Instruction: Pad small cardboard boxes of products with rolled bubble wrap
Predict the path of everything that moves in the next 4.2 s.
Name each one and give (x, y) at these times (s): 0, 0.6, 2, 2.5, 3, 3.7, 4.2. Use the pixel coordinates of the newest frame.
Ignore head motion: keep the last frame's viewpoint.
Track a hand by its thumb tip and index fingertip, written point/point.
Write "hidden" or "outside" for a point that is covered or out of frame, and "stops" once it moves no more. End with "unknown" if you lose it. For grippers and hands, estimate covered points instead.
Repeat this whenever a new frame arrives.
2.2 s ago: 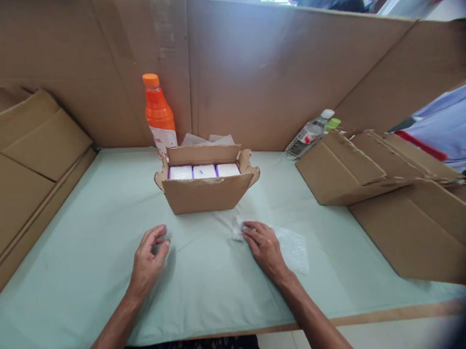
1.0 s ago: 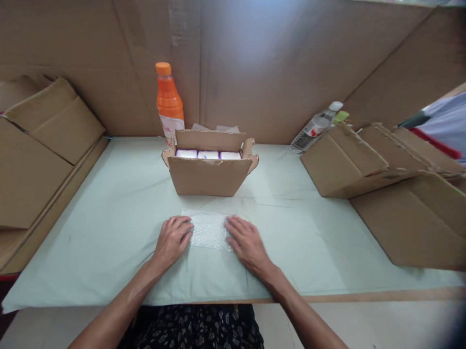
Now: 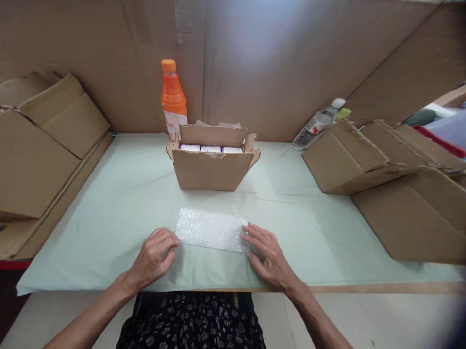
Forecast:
cardboard box of purple and white packs: (212, 162) (212, 162) (212, 162) (212, 162) (212, 162) (218, 177) (247, 195)
small bubble wrap sheet: (212, 230) (212, 230) (211, 149) (210, 145) (209, 155) (216, 171) (216, 171)
left hand: (170, 244)/(179, 248) (172, 199)/(159, 178) (175, 153)/(180, 160) (179, 147)/(186, 152) (190, 152)/(192, 158) (184, 192)/(175, 181) (221, 207)/(213, 193)
right hand: (250, 251)/(239, 239) (239, 196)/(243, 179) (244, 151)/(239, 151) (243, 149)/(239, 149) unknown

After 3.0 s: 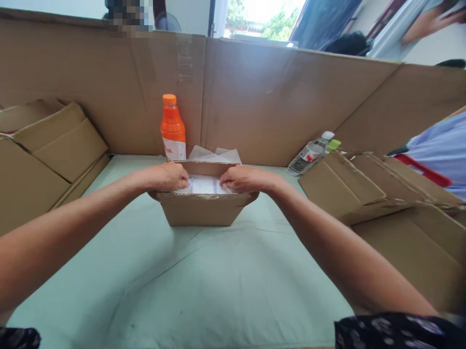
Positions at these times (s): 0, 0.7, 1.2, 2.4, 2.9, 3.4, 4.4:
cardboard box of purple and white packs: (204, 199) (213, 207) (246, 228) (395, 258) stops
small bubble wrap sheet: (204, 184) (212, 199) (212, 199) (212, 199) hidden hidden hidden
cardboard box with white carton: (25, 184) (25, 184) (25, 184) (25, 184) (25, 184) (1, 200) (171, 261)
left hand: (185, 181)/(186, 187) (176, 225)/(167, 210) (216, 244)/(208, 225) (305, 323)/(323, 316) (113, 212)/(117, 199) outside (149, 285)/(142, 264)

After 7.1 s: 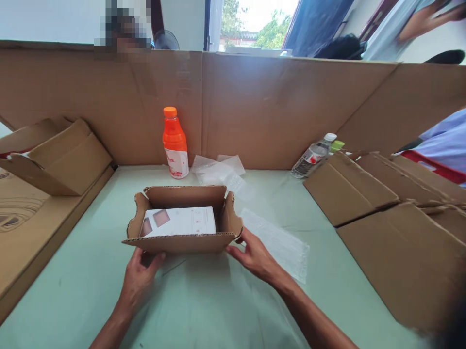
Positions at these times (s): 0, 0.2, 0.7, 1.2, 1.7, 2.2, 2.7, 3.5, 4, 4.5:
cardboard box with white carton: (183, 225) (199, 200) (208, 184) stops
wide bubble wrap sheet: (278, 242) (278, 242) (278, 242) (220, 280) (211, 313) (202, 310) (205, 316) (213, 282) (214, 284) (204, 300)
left hand: (163, 248)/(154, 240) (177, 225)/(172, 217) (180, 234)/(175, 221) (188, 293)/(176, 255) (177, 320)/(171, 286) (169, 323)/(167, 287) (157, 320)/(168, 302) (180, 265)/(181, 250) (181, 262)/(184, 241) (192, 251)/(204, 235)
right hand: (232, 241)/(230, 230) (226, 218)/(226, 211) (249, 230)/(248, 217) (239, 286)/(226, 279) (225, 233)/(218, 223) (231, 281)/(223, 266) outside/(229, 321) (247, 290)/(248, 292) (243, 288)/(242, 282) (210, 344)/(202, 332)

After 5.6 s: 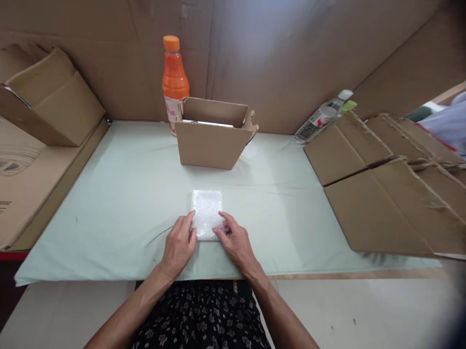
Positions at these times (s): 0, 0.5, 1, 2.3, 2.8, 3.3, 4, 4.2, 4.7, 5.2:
cardboard box with white carton: (213, 137) (213, 137) (213, 137) (213, 137) (213, 137) (213, 137) (180, 159) (232, 157) (315, 178) (328, 150)
wide bubble wrap sheet: (208, 214) (208, 216) (210, 236) (250, 100) (248, 129) (241, 122) (241, 122) (241, 122) (241, 122) hidden
left hand: (192, 228)/(197, 212) (197, 243)/(204, 226) (199, 230)/(201, 218) (200, 131)/(209, 121) (201, 130)/(210, 123) (194, 137)/(189, 112) (164, 183)/(154, 173) (198, 176)/(194, 172) (270, 181)/(259, 165) (295, 186)/(301, 170)
right hand: (220, 229)/(220, 215) (218, 236)/(206, 230) (216, 235)/(215, 224) (260, 95)/(261, 95) (237, 118)/(246, 125) unknown

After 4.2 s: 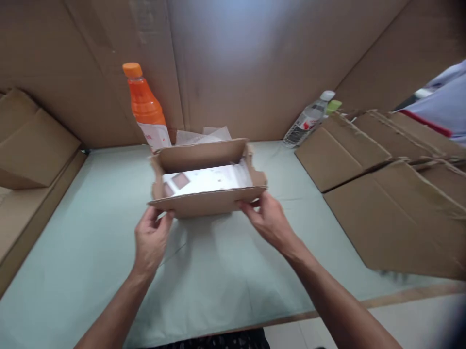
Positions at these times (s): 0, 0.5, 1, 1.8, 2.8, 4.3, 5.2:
cardboard box with white carton: (206, 182) (302, 191) (311, 156) (296, 155) hidden (310, 154) (310, 154)
cardboard box of snack bags: (33, 141) (33, 141) (33, 141) (33, 141) (33, 141) (138, 228) (152, 217)
long bubble wrap strip: (215, 149) (215, 149) (215, 149) (215, 149) (215, 149) (204, 144) (211, 142)
left hand: (171, 209)/(168, 203) (256, 197)/(243, 180) (285, 197)/(288, 178) (282, 171)/(280, 175) (65, 205)/(66, 193) (120, 255)/(115, 249) (132, 248)/(127, 248)
right hand: (237, 198)/(239, 191) (288, 241)/(298, 226) (291, 207)/(300, 194) (284, 200)/(294, 188) (189, 172)/(187, 165) (223, 157)/(221, 157) (227, 138)/(227, 140)

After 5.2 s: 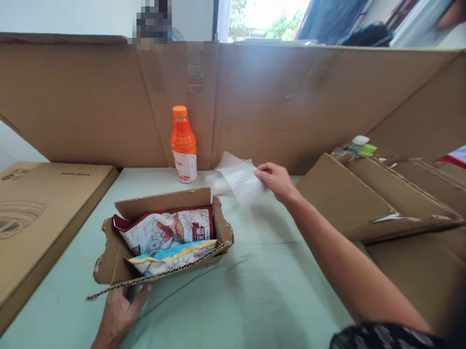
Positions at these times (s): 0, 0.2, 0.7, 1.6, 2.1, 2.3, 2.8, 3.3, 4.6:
cardboard box of snack bags: (166, 242) (171, 236) (190, 216) (193, 204) stops
long bubble wrap strip: (242, 178) (258, 228) (271, 271) (271, 271) (261, 268) (265, 302) outside outside (270, 345)
left hand: (145, 281)/(138, 277) (147, 280)/(140, 275) (165, 253)/(157, 238) (186, 219)/(188, 203) (238, 327)/(225, 278) outside/(225, 276) outside/(216, 299) (211, 346)/(216, 326) (234, 341)/(243, 317)
right hand: (256, 174)/(254, 175) (281, 222)/(282, 223) (222, 245)/(221, 231) outside (275, 256)/(274, 244) (279, 273)/(272, 254) (263, 296)/(262, 271) outside/(246, 342) outside/(257, 319)

